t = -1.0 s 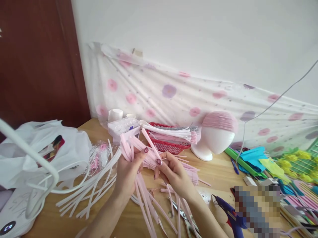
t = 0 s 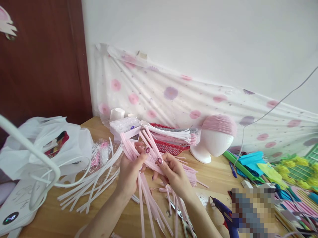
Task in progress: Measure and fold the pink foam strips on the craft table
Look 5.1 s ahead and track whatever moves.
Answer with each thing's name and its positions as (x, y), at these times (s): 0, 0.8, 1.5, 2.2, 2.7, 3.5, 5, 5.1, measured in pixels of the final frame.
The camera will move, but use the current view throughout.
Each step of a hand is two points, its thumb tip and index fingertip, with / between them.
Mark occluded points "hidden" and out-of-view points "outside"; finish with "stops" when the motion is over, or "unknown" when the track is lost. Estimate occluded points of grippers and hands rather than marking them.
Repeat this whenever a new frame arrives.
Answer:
bunch of long pink pipe cleaners: (143, 182) (133, 190) (98, 201) (97, 198) (108, 209) hidden (124, 191) (122, 193)
single pink pipe cleaner: (159, 155) (166, 142) (172, 158) (166, 155) (165, 161) hidden hidden hidden
short pink pipe cleaner offcuts: (167, 191) (167, 191) (167, 191) (167, 191) (167, 191) (174, 192) (200, 170) (192, 170)
left hand: (150, 149)/(142, 148) (128, 147)/(121, 149) (98, 155)/(93, 157) (95, 155)/(91, 158) (133, 174)/(129, 173) unknown
right hand: (157, 157)/(160, 166) (168, 147)/(164, 153) (169, 159)/(170, 159) (162, 162)/(162, 161) (179, 182)/(180, 183) (178, 182)/(179, 182) (194, 162)/(193, 160) (188, 165)/(186, 166)

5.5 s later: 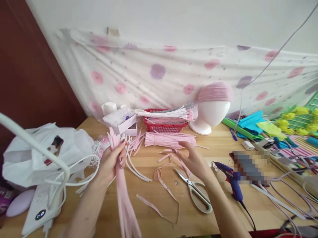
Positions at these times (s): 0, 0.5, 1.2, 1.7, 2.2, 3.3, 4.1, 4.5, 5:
bunch of long pink pipe cleaners: (121, 182) (180, 173) (182, 172) (201, 174) (222, 176) (209, 171) (236, 176) (235, 182) (188, 164)
bunch of white pipe cleaners: (102, 162) (107, 158) (105, 156) (138, 107) (161, 133) (160, 116) stops
left hand: (131, 140)/(129, 145) (131, 150)/(113, 140) (118, 150)/(114, 150) (143, 110)/(141, 113) (172, 139)/(172, 134) (165, 122)/(165, 117) (148, 145)/(146, 142) (167, 212)/(170, 197) (161, 167)/(159, 166)
right hand: (173, 150)/(175, 144) (171, 171)/(165, 171) (177, 173)/(169, 176) unknown

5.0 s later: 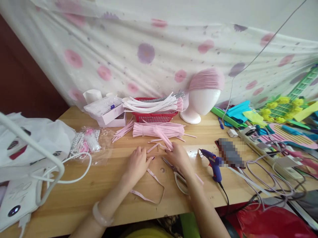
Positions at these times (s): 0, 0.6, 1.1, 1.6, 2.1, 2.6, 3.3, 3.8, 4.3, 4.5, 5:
bunch of long pink pipe cleaners: (175, 153) (178, 154) (184, 156) (188, 155) (194, 152) (169, 149) (116, 142) (91, 160) (95, 159) (95, 157) (96, 161)
pink measuring tape: (153, 176) (141, 175) (145, 178) (144, 179) (145, 179) (144, 182) (145, 182) (144, 182) stops
single pink pipe cleaner: hidden hidden hidden hidden hidden hidden hidden hidden (146, 167) (163, 168) (170, 161)
left hand: (149, 157)/(147, 156) (127, 161)/(128, 164) (141, 170)/(146, 173) (140, 163)/(144, 162) (135, 161)/(138, 158) (123, 190)/(122, 191) (125, 188)/(125, 192) (125, 188)/(125, 191) (98, 166)/(99, 168) (92, 166)/(94, 168) (125, 171)/(128, 170)
right hand: (169, 152)/(169, 153) (170, 149)/(173, 150) (172, 151)/(175, 151) (180, 152)/(181, 157) (182, 148)/(182, 150) (166, 150)/(163, 147) (113, 145)/(112, 145) (93, 157)/(86, 163) (140, 165)/(138, 165) (154, 167)/(151, 168) (146, 170)/(142, 174)

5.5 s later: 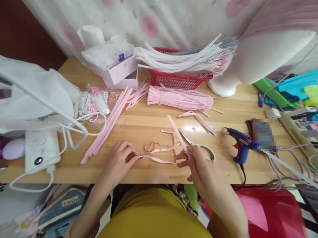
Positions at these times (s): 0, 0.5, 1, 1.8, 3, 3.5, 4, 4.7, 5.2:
pink measuring tape: (160, 152) (155, 154) (154, 145) (158, 152) (152, 149) (152, 149) (152, 149) (150, 144) (153, 141)
single pink pipe cleaner: (182, 143) (176, 153) (192, 130) (165, 152) (172, 154) (173, 154) (160, 149) (161, 148) (166, 148)
left hand: (139, 153)/(136, 156) (146, 151)/(143, 149) (135, 138)/(127, 137) (142, 138)/(143, 130) (145, 139)/(140, 128) (148, 140)/(139, 128) (141, 125)/(129, 111) (134, 122)/(116, 104) (139, 122)/(121, 106)
right hand: (188, 157)/(182, 159) (154, 159)/(153, 147) (195, 139)/(190, 148) (169, 157)/(167, 163) (154, 148)/(146, 143) (153, 147)/(144, 146) (156, 144)/(147, 133) (159, 147)/(150, 152) (166, 148)/(153, 153)

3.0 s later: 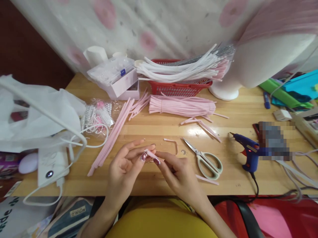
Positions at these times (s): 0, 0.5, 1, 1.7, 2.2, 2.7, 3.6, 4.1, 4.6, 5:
pink measuring tape: (155, 159) (155, 159) (155, 159) (153, 156) (156, 153) (157, 154) (158, 152) (160, 156) (164, 151) (166, 151)
single pink pipe cleaner: (174, 167) (175, 167) (162, 163) (162, 162) (168, 162) (168, 163) (168, 153) (169, 145) (173, 144) (174, 145)
left hand: (147, 152)/(142, 141) (150, 153)/(140, 140) (142, 140)/(130, 126) (135, 139)/(118, 123) (139, 138)/(123, 123) (140, 139)/(125, 124) (144, 135)/(126, 117) (147, 136)/(146, 121) (167, 142)/(170, 142) (166, 142)/(171, 147)
right hand: (156, 161)/(148, 155) (155, 159)/(146, 158) (158, 158)/(149, 145) (160, 161)/(152, 165) (167, 162)/(155, 167) (167, 164)/(156, 171) (168, 153)/(161, 162) (173, 148)/(170, 158) (176, 148)/(170, 153) (177, 149)/(171, 153)

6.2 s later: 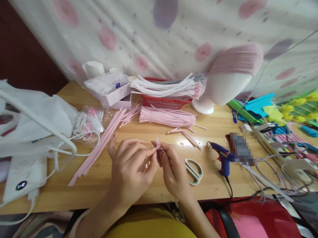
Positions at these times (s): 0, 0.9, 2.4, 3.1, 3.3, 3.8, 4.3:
pink measuring tape: (158, 147) (155, 146) (146, 161) (144, 163) (142, 161) (140, 161) (139, 160)
single pink pipe cleaner: (158, 150) (156, 150) (151, 149) (148, 153) (148, 154) (148, 157) (147, 157)
left hand: (153, 151)/(156, 155) (149, 151)/(154, 153) (139, 138)/(137, 142) (150, 149)/(150, 150) (143, 144)/(142, 143) (136, 138)/(136, 138) (135, 138)/(137, 137)
right hand: (160, 153)/(152, 144) (157, 153)/(150, 141) (155, 154)/(148, 160) (151, 157)/(147, 169) (153, 158)/(145, 167) (152, 161)/(147, 171) (151, 161)/(148, 171)

